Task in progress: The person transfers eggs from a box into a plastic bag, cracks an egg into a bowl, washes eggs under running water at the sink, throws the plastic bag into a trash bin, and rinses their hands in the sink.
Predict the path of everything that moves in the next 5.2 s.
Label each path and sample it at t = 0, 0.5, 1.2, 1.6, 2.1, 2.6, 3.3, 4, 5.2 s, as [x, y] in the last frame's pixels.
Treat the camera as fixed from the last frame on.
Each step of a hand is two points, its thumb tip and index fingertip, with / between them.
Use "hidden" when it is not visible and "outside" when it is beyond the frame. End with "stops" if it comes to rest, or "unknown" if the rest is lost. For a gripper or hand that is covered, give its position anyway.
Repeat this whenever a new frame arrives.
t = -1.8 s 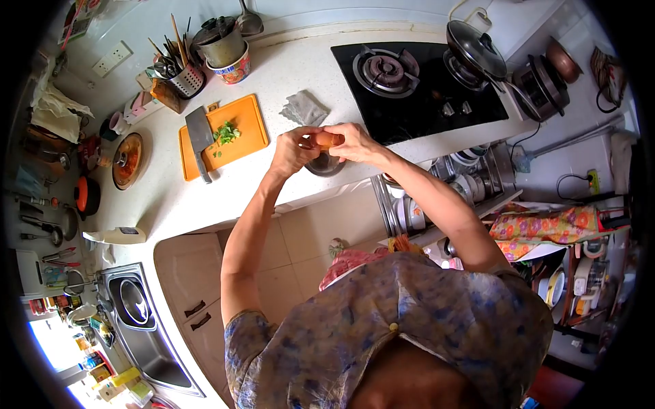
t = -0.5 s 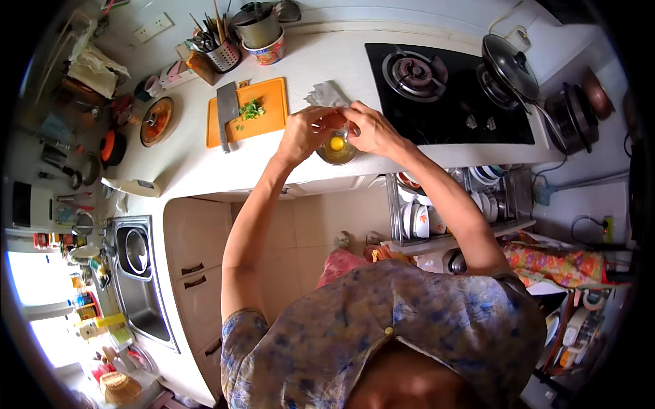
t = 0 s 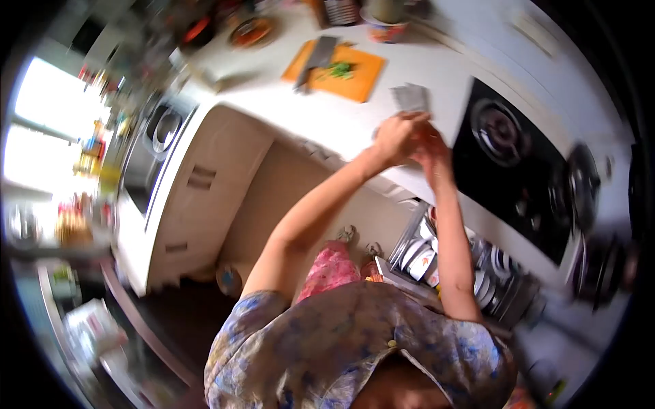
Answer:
cracked brown egg (shell): [424, 138] [268, 208] [194, 291] hidden hidden hidden hidden hidden hidden
left hand: [421, 140]/[429, 116] [282, 263]/[280, 255] [258, 362]/[258, 360] [226, 344]/[226, 342] [176, 267]/[176, 264] [142, 230]/[143, 228] [118, 191]/[122, 186] [104, 149]/[105, 143] [199, 309]/[202, 305]
right hand: [427, 135]/[424, 122] [274, 220]/[263, 196] [200, 292]/[194, 282] [190, 281]/[193, 281] [151, 182]/[154, 185] [148, 135]/[151, 136] [142, 107]/[145, 101] [139, 108]/[139, 102] [110, 228]/[113, 225]

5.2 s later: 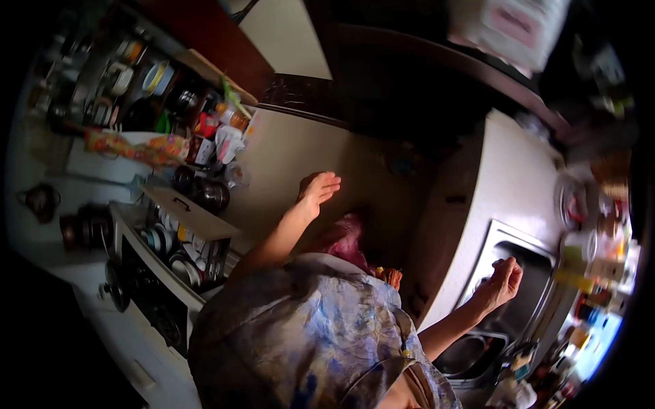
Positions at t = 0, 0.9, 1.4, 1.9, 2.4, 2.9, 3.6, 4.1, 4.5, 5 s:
clear plastic bag with two eggs: [237, 175] [237, 175] [237, 175] [237, 175] [237, 175] [230, 175] [230, 178] [219, 194] [240, 240] [362, 318]
left hand: [326, 174]/[333, 175] [203, 201]/[207, 198] [213, 180]/[214, 184] [232, 175]/[228, 176] [232, 179]/[231, 182] [219, 179]/[222, 181] [215, 179]/[217, 180] [196, 207]/[203, 204] [222, 258]/[231, 253] [390, 348]/[381, 344]
right hand: [512, 259]/[506, 265] [203, 112]/[205, 115] [206, 120]/[208, 121] [235, 162]/[236, 163] [235, 170]/[242, 167] [225, 168]/[232, 165] [220, 166]/[225, 166] [189, 186]/[199, 185] [191, 247]/[205, 239] [296, 379]/[311, 355]

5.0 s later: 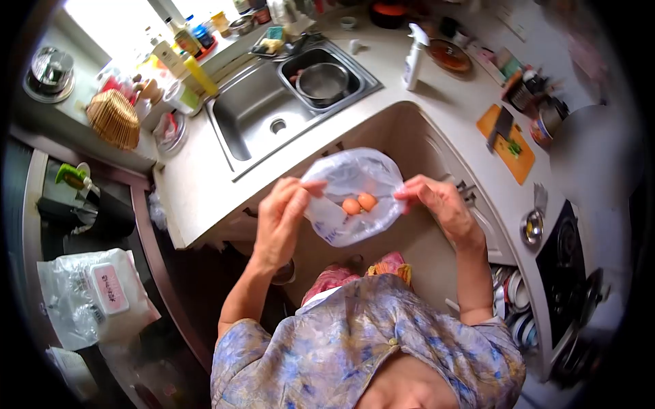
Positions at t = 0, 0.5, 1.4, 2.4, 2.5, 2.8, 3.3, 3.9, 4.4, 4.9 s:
clear plastic bag with two eggs: [353, 197] [209, 123] [163, 134] [182, 126] stops
chrome faucet draped with white cloth: [290, 13] [290, 13] [290, 13] [290, 13] [290, 13] [290, 13] [284, 10] [263, 15] [274, 25] [274, 25]
left hand: [303, 192]/[322, 188] [153, 110]/[169, 112] [134, 130]/[135, 133] [165, 121]/[156, 125] [163, 117]/[153, 123] [168, 108]/[151, 115] [184, 105]/[163, 108] [188, 109]/[167, 111] [188, 109]/[167, 115] [187, 111]/[166, 118]
right hand: [423, 188]/[401, 200] [233, 82]/[241, 102] [152, 100]/[167, 109] [198, 85]/[196, 88] [232, 81]/[231, 84] [308, 46]/[310, 47] [308, 19]/[305, 21] [269, 32]/[266, 36] [298, 34]/[300, 34] [299, 35]/[300, 35]

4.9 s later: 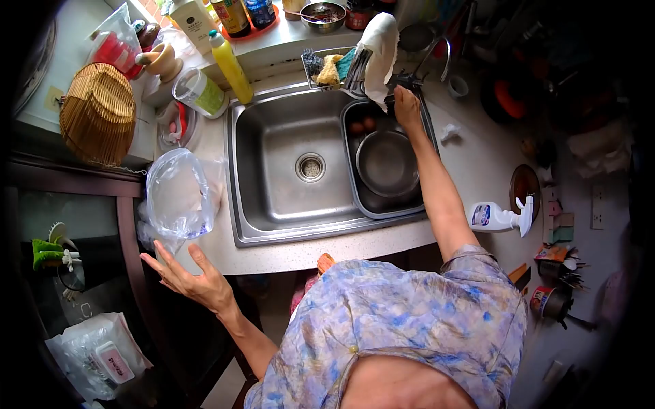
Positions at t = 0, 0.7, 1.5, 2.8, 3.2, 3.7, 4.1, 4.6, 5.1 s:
brown egg: [356, 128] [356, 128] [356, 128] [356, 128] [356, 128] [358, 125] [359, 123] [343, 132] [341, 131]
left hand: [189, 245]/[156, 241] [191, 250]/[161, 247] [267, 215]/[246, 199] [292, 133]/[300, 126] [309, 125]/[322, 116] [330, 144]/[324, 130] [297, 203]/[297, 194] [292, 212]/[293, 204] [284, 215]/[285, 207]
right hand: [397, 88]/[397, 86] [347, 117]/[344, 116] [333, 113]/[332, 116] [293, 160]/[288, 141] [321, 142]/[314, 126] [354, 125]/[356, 120] [355, 127]/[353, 125] [346, 125]/[335, 124] [333, 114]/[331, 124]

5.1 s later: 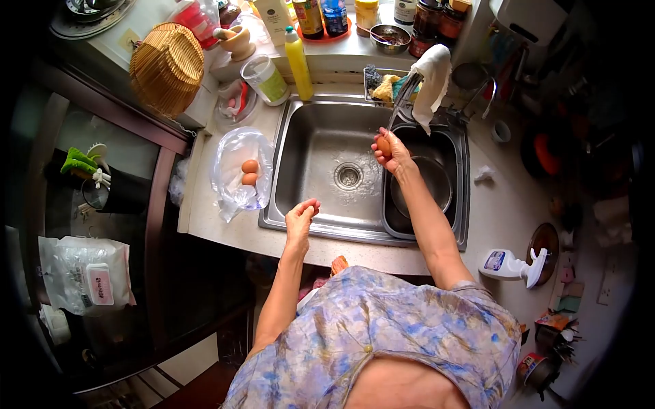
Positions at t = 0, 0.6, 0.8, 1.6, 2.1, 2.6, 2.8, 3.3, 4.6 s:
brown egg: [384, 145] [419, 141] [438, 132] [385, 141] [385, 139] [428, 145] [440, 137] [459, 150] [484, 150]
left hand: [312, 206]/[315, 200] [315, 209]/[318, 203] [315, 209]/[318, 203] [319, 209]/[321, 204] [325, 207]/[329, 202] [321, 199]/[326, 196] [315, 201]/[321, 200] [329, 200]/[332, 199] [322, 206]/[325, 205]
right hand: [381, 128]/[376, 137] [421, 128]/[423, 130] [440, 122]/[442, 124] [382, 123]/[379, 128] [379, 125]/[380, 124] [429, 131]/[431, 129] [440, 124]/[442, 124] [448, 152]/[458, 142] [401, 154]/[407, 147]

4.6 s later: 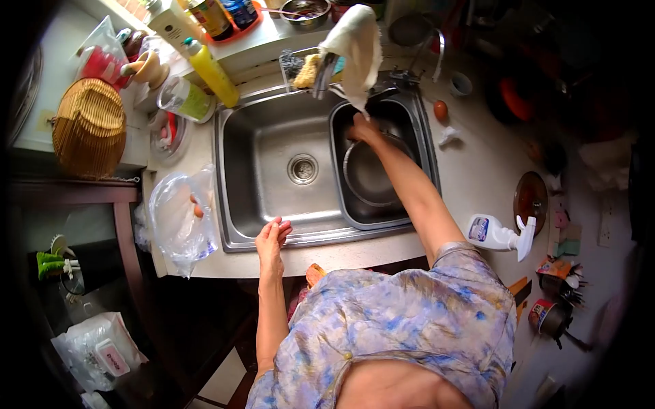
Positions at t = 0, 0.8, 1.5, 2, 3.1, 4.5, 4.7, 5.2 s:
brown egg: [353, 132] [403, 99] [395, 104] [352, 132] [321, 132] [316, 129] [322, 127] [321, 130]
left hand: [275, 223]/[280, 219] [277, 225]/[283, 220] [274, 229]/[279, 224] [273, 229]/[278, 224] [268, 236]/[273, 230] [266, 233]/[271, 227] unknown
right hand: [351, 136]/[356, 125] [395, 101]/[395, 83] [387, 109]/[393, 94] [345, 133]/[346, 123] [322, 115]/[317, 118] [317, 112]/[310, 115] [321, 108]/[309, 116] [311, 119]/[318, 119]

